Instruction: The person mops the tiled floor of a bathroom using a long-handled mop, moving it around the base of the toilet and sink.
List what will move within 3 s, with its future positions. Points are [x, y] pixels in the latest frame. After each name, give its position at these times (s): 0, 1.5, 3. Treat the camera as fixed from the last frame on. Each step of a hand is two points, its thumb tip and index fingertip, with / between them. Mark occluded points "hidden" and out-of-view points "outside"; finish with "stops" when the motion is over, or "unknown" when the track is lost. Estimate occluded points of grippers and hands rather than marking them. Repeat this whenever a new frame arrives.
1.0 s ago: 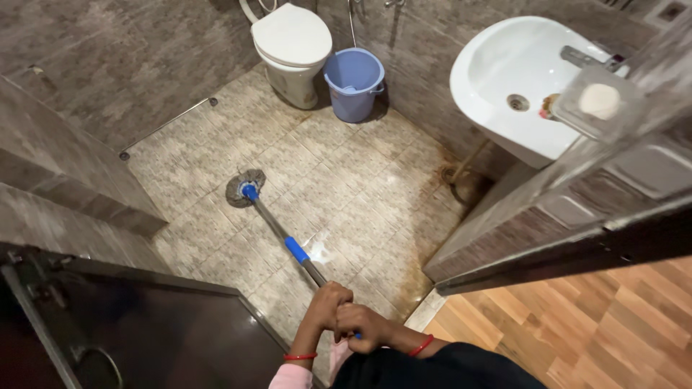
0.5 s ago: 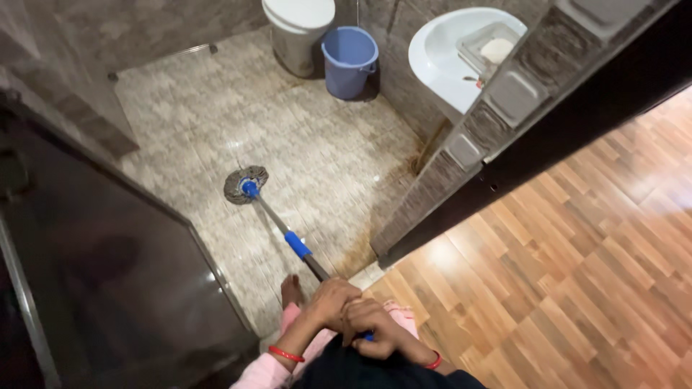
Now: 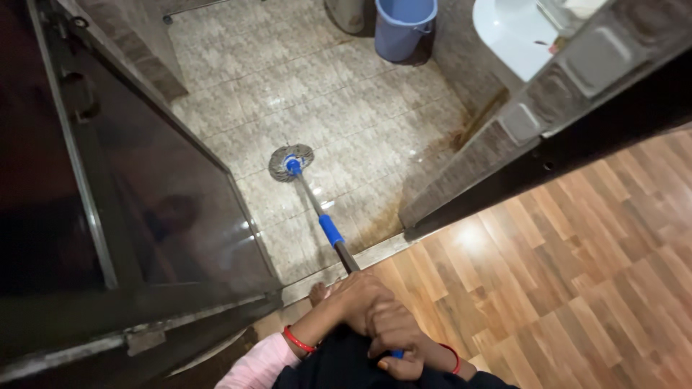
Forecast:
long-handled mop with blue grip and round gray head: [330, 229] [346, 255] [300, 210]
left hand: [374, 323]/[375, 306] [402, 345]/[395, 330] [347, 314]/[351, 297]
right hand: [383, 361]/[375, 354] outside [347, 343]/[340, 331]

